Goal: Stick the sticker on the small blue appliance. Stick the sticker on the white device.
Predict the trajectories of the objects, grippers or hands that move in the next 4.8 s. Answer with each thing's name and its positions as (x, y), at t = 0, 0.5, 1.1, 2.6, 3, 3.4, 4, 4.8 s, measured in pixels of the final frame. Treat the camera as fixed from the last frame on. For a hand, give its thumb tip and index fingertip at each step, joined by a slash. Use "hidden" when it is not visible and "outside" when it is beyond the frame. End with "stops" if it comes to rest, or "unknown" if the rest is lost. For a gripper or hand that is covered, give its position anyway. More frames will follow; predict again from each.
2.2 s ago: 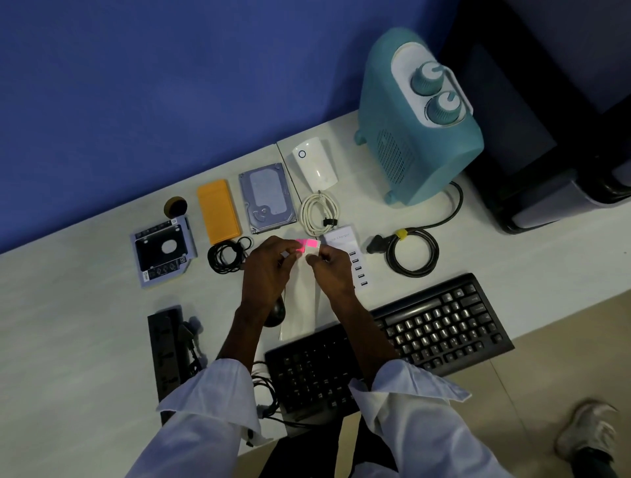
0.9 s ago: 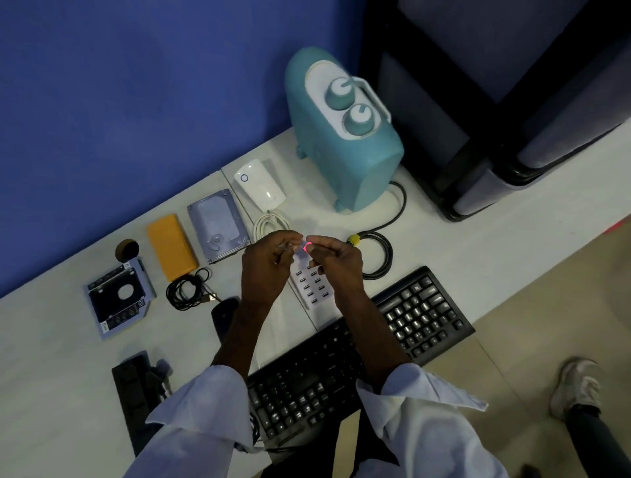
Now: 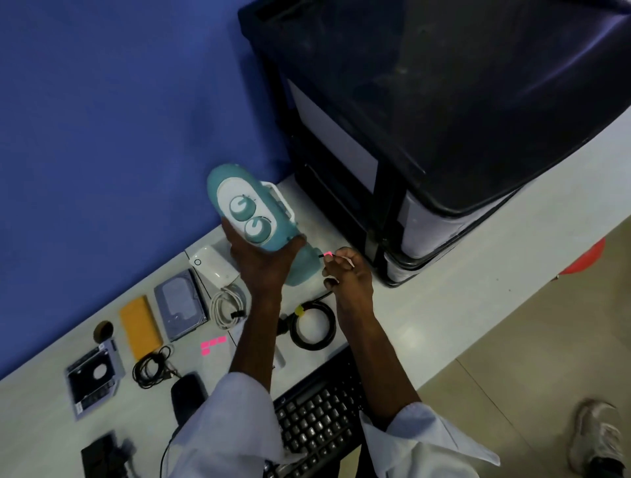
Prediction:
teal fan heater: (262, 225) (236, 251) (239, 267) (247, 250) (254, 236) (271, 219) (282, 217) (282, 217)
white sticker backing sheet: (221, 363) (221, 363) (221, 363) (221, 363) (221, 363) (221, 363) (221, 363) (212, 383)
small pink sticker: (328, 255) (312, 247) (281, 244) hidden hidden hidden hidden hidden
left hand: (300, 240)/(237, 217) (240, 266)/(209, 265) (200, 313)/(216, 295) (246, 266)/(218, 262) (279, 244)/(235, 240) (305, 232)/(246, 224) (239, 323)/(229, 310) (223, 362)/(201, 338)
right hand: (326, 259)/(331, 253) (314, 250)/(317, 245) (287, 245)/(284, 236) (293, 264)/(297, 261) (311, 254)/(308, 259) (327, 249)/(321, 262) (298, 299)/(307, 288) (214, 367)/(219, 351)

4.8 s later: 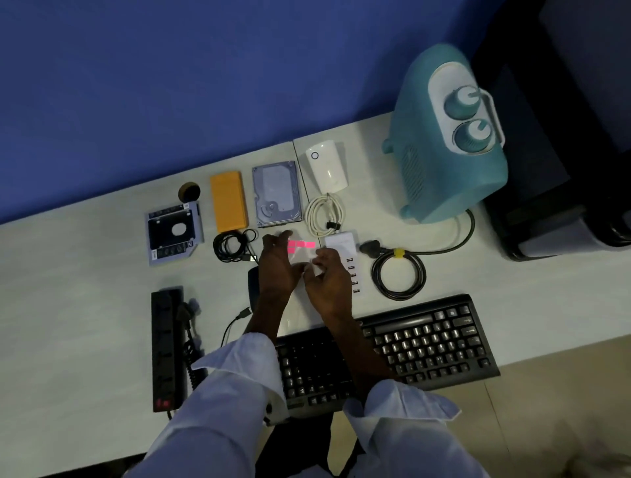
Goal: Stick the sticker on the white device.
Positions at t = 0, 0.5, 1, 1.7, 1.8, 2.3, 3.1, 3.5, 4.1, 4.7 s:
small pink sticker: (292, 250) (286, 250) (291, 249) (292, 254) (289, 252) (297, 243) (330, 177) (326, 149) stops
left hand: (307, 267)/(290, 236) (296, 260)/(288, 244) (290, 253)/(287, 244) (292, 254)/(291, 246) (289, 249)/(289, 243) (295, 240)/(294, 234) (323, 183)/(325, 173) (325, 156)/(319, 138) (326, 155)/(317, 140) (319, 164)/(311, 141)
right hand: (308, 267)/(315, 254) (296, 254)/(312, 245) (302, 255)/(303, 251) (306, 256)/(305, 249) (305, 257)/(304, 251) (304, 243)/(300, 246) (329, 182)/(332, 177) (330, 155)/(331, 150) (326, 147)/(331, 150) (332, 170)/(344, 166)

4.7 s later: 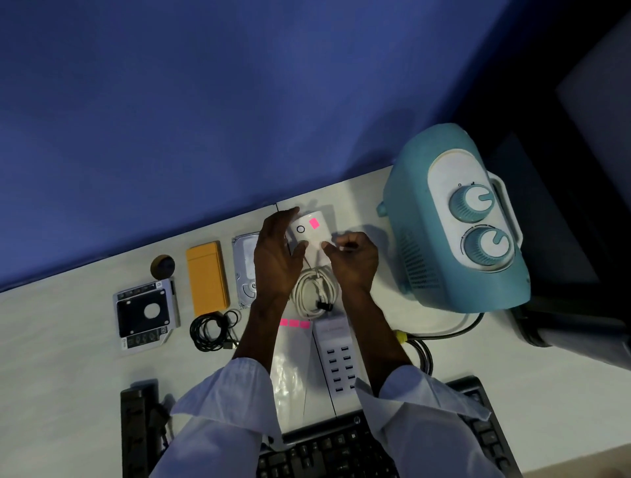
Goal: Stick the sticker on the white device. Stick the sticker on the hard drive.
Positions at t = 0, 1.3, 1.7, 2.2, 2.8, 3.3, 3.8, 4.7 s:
small pink sticker: hidden hidden hidden (283, 336) (281, 338) (268, 322) (254, 271) hidden
left hand: (305, 241)/(294, 215) (276, 338)/(278, 332) (292, 340)/(289, 328) (290, 336)/(285, 326) (273, 338)/(276, 331) (262, 327)/(260, 315) (249, 272)/(248, 266) (245, 253)/(245, 250)
right hand: (321, 245)/(334, 242) (297, 345)/(302, 340) (303, 342)/(301, 338) (305, 341)/(300, 339) (290, 333)/(286, 332) (270, 322)/(270, 319) (261, 278)/(256, 272) (258, 259)/(264, 249)

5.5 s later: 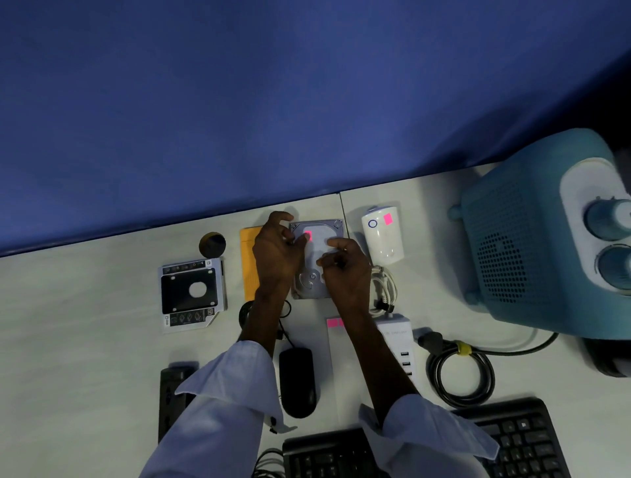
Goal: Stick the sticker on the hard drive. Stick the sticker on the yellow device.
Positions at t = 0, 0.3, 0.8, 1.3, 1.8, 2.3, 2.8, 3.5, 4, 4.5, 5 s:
white sticker backing sheet: (348, 373) (348, 373) (344, 370) (350, 381) (357, 397) (358, 409) (340, 403) stops
yellow power bank: (252, 261) (252, 261) (252, 261) (252, 261) (252, 261) (252, 261) (252, 261) (260, 251) (259, 264) (272, 271) (267, 272)
small pink sticker: hidden hidden hidden hidden hidden (342, 349) (331, 339) (300, 290) (278, 273) (265, 276) (264, 275)
left hand: (309, 234)/(295, 225) (319, 291)/(317, 291) (348, 338)/(337, 316) (349, 338)/(339, 332) (344, 351)/(337, 336) (343, 349)/(339, 336) (320, 337)/(320, 328) (286, 272)/(251, 250) (236, 273)/(255, 256) (247, 281)/(265, 263) (243, 277)/(253, 259)
right hand: (327, 261)/(328, 246) (351, 292)/(350, 280) (367, 346)/(366, 334) (361, 346)/(368, 330) (345, 345)/(352, 348) (348, 346)/(348, 341) (333, 332)/(337, 330) (301, 293)/(304, 290) (283, 277)/(282, 269) (265, 276)/(272, 271) (266, 279)/(292, 261)

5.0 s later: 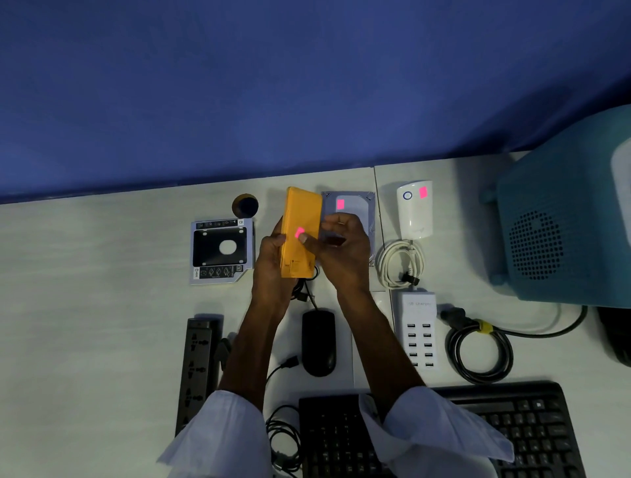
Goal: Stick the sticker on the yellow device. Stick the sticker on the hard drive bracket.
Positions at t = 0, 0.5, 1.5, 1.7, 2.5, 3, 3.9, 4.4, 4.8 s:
white sticker backing sheet: (383, 325) (383, 325) (376, 360) (374, 359) (366, 355) (361, 344) stops
yellow power bank: (301, 233) (290, 212) (293, 223) stops
black and silver hard drive bracket: (222, 250) (222, 250) (222, 250) (222, 250) (222, 250) (222, 250) (218, 240) (229, 279) (234, 290)
small pink sticker: hidden hidden (357, 307) (357, 308) (360, 309) (342, 305) (274, 265) (224, 270) (221, 287)
left hand: (280, 232)/(288, 219) (310, 225)/(280, 207) (362, 319)/(359, 297) (363, 320)/(360, 306) (359, 308)/(358, 304) (333, 307)/(335, 299) (246, 246)/(208, 223) (203, 278)/(235, 268) (212, 290)/(242, 274)
right hand: (302, 236)/(326, 223) (338, 268)/(348, 256) (364, 315)/(369, 284) (356, 317)/(361, 293) (364, 313)/(360, 304) (345, 302)/(343, 297) (277, 264)/(276, 262) (233, 268)/(228, 265) (221, 281)/(222, 273)

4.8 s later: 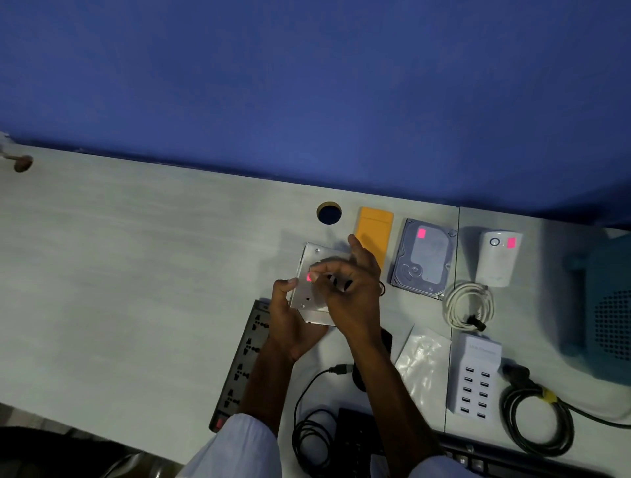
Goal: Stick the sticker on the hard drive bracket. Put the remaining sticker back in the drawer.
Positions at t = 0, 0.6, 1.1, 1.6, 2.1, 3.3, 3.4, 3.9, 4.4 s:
white sticker backing sheet: (422, 369) (422, 369) (422, 369) (422, 369) (427, 386) (546, 437) (573, 451) outside outside
black and silver hard drive bracket: (320, 284) (306, 261) (294, 246) stops
small pink sticker: (310, 278) (306, 253) hidden hidden hidden hidden hidden hidden hidden
left hand: (300, 278)/(331, 271) (304, 257)/(309, 254) (327, 257)/(288, 234) (363, 294)/(354, 268) (412, 395)/(420, 343) (567, 436)/(537, 392) (597, 440)/(552, 398) outside outside
right hand: (311, 273)/(313, 266) (321, 279)/(346, 250) (358, 299)/(372, 282) (409, 339)/(422, 324) (431, 410)/(448, 390) (539, 438)/(547, 427) (576, 457)/(588, 445) outside outside

